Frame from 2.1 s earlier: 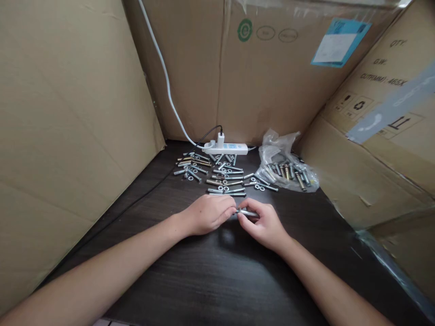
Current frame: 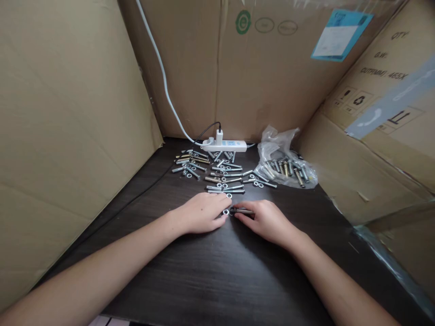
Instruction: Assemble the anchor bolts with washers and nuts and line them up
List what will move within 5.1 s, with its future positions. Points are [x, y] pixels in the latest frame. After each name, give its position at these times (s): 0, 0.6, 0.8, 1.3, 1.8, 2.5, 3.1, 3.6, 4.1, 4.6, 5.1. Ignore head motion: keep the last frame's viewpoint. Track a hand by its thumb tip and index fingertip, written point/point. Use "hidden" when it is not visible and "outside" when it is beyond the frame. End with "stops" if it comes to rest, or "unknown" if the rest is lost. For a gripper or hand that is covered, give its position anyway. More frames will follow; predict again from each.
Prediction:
silver anchor bolt: [243, 211] [243, 212] [244, 213] [249, 212] [254, 205] [255, 202] [254, 202] [244, 210] [245, 208] [272, 189] [270, 189]
silver bolt sleeve: [245, 211] [246, 212] [247, 213] [254, 213] [260, 206] [261, 204] [260, 204] [247, 205] [234, 206] stops
flat silver washer: [233, 211] [233, 212] [233, 213] [233, 210] [239, 216] [240, 220] [237, 213] stops
left hand: [227, 216]/[227, 213] [232, 217]/[233, 213] [233, 220]/[233, 214] [233, 214]/[233, 210] [235, 218]/[237, 212] [232, 225]/[242, 225] [234, 219]/[238, 216] [235, 217]/[236, 214] [232, 210]/[230, 207] [231, 211]/[227, 209] [232, 213]/[227, 212]
right hand: [239, 215]/[231, 210] [238, 215]/[235, 216] [238, 216]/[237, 217] [244, 214]/[247, 215] [248, 205]/[251, 209] [249, 201]/[252, 206] [248, 201]/[251, 206] [235, 211]/[234, 219] [240, 209]/[242, 213] [271, 191]/[270, 191] [269, 189]/[267, 188]

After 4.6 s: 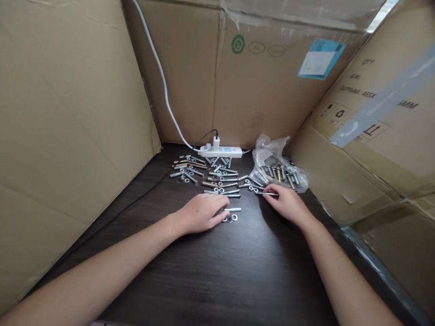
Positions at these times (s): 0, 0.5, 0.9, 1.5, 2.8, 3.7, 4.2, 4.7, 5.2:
silver bolt sleeve: [232, 210] [233, 213] [232, 209] [251, 202] [247, 194] [247, 191] stops
left hand: [228, 214]/[224, 213] [228, 216]/[225, 216] [228, 214]/[223, 214] [226, 211]/[226, 213] [224, 212]/[227, 213] stops
right hand: [266, 196]/[264, 195] [264, 194]/[262, 193] [244, 210]/[240, 209] [258, 205]/[256, 204] [256, 197]/[257, 195] [257, 195]/[255, 191] [259, 197]/[257, 194] [241, 221]/[229, 223] [238, 224]/[225, 224]

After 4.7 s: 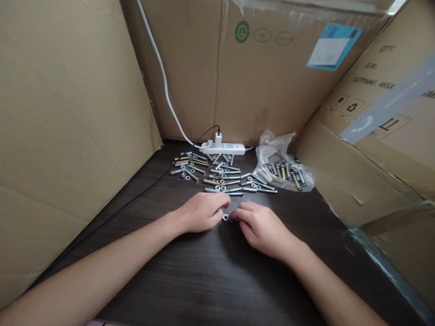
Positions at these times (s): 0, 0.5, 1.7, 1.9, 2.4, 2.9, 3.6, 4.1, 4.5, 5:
silver hex nut: [226, 216] [225, 217] [251, 193] stops
flat silver washer: [235, 216] hidden [261, 194] stops
small spring washer: [231, 218] hidden [256, 194] stops
silver anchor bolt: hidden [301, 177] [301, 177] [302, 177] [302, 176] [302, 170] [237, 203] [235, 207] [236, 208] [234, 214]
silver hex nut: hidden hidden hidden hidden hidden [295, 163] [228, 202] [232, 205] [231, 204] [228, 211]
left hand: [221, 209]/[225, 212] [222, 210]/[227, 212] [221, 211]/[227, 212] [221, 210]/[227, 212] [221, 211]/[227, 213] [223, 208]/[229, 207] [226, 209]/[228, 205] [227, 210]/[233, 207] [229, 210]/[233, 208] [228, 205]/[222, 214]
right hand: [242, 220]/[230, 222] [240, 223]/[226, 223] [297, 184]/[294, 183] [300, 186]/[301, 188] [302, 183]/[305, 185] [314, 171]/[307, 183] [247, 198]/[253, 212] [234, 210]/[228, 210] [233, 211]/[228, 209] [231, 218]/[227, 214]

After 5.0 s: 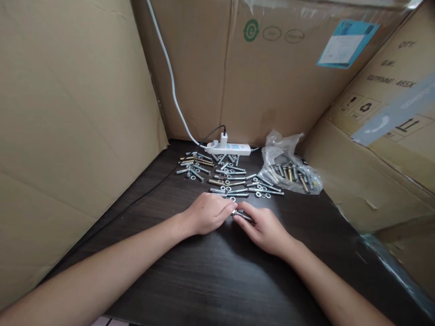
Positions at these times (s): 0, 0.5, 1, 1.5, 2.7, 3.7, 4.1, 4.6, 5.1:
left hand: [234, 205]/[228, 215] [235, 214]/[240, 210] [236, 211]/[236, 212] [236, 216]/[237, 212] [238, 213]/[238, 214] [236, 210]/[236, 211] [235, 217]/[240, 212] [238, 217]/[236, 217] [235, 216]/[239, 211]

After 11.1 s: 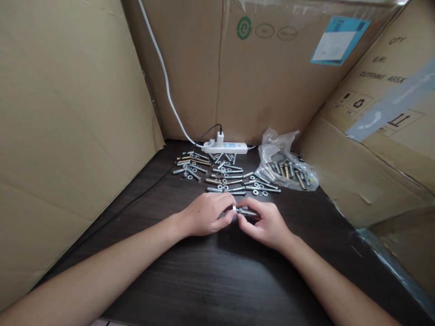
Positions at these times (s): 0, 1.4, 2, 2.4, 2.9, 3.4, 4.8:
silver anchor bolt: [245, 211] [244, 210] [245, 215] [250, 214] [253, 213] [244, 210] [242, 205]
silver hex nut: [235, 208] [226, 217] [226, 218] [230, 216] stops
left hand: [235, 213]/[232, 212] [228, 222]/[224, 219] [228, 222]/[224, 219] [229, 221]/[227, 217] [230, 220]/[231, 214] [238, 221]/[236, 214] [232, 210]/[231, 207]
right hand: [240, 218]/[238, 215] [242, 216]/[239, 212] [242, 220]/[238, 215] [245, 219]/[241, 215] [249, 217]/[247, 217] [245, 214]/[243, 216] [247, 208]/[248, 214]

